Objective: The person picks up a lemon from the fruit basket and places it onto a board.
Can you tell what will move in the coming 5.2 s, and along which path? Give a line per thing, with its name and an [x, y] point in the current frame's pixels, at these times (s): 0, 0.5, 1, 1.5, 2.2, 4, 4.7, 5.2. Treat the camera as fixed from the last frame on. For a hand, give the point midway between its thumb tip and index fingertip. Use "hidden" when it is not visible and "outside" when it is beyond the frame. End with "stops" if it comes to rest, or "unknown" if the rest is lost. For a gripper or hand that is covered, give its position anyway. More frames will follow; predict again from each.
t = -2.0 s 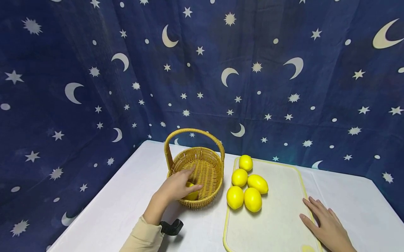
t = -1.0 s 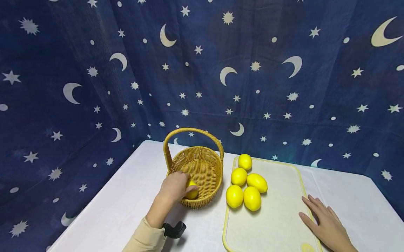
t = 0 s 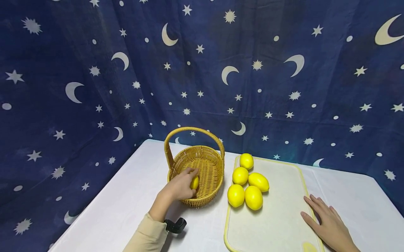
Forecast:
left hand: [197, 180] [202, 180] [202, 181] [205, 183] stops

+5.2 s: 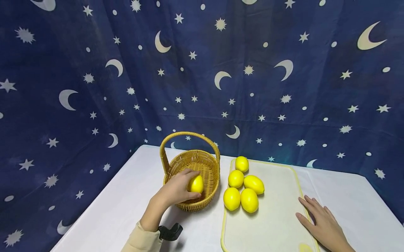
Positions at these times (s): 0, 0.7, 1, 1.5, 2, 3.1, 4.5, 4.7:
yellow lemon: [196, 185] [248, 177] [257, 166] [259, 161] [260, 166] stops
left hand: [202, 185] [255, 180] [264, 169] [266, 164] [265, 168] [262, 169] stops

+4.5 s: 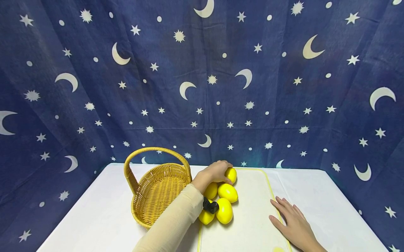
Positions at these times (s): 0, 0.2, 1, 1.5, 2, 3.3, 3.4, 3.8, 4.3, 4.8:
left hand: [234, 176] [234, 176] [234, 175] [235, 177] [236, 176] [236, 177] [236, 177] [236, 175] [235, 179] [232, 194]

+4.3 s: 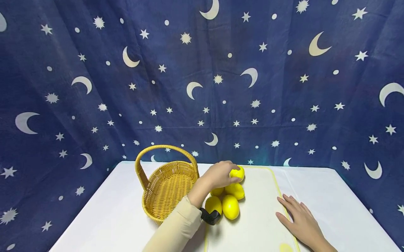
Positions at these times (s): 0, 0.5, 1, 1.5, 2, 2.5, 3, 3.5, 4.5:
left hand: [242, 176] [239, 191] [240, 192] [242, 195] [244, 197] [244, 195] [244, 194] [242, 194] [239, 193]

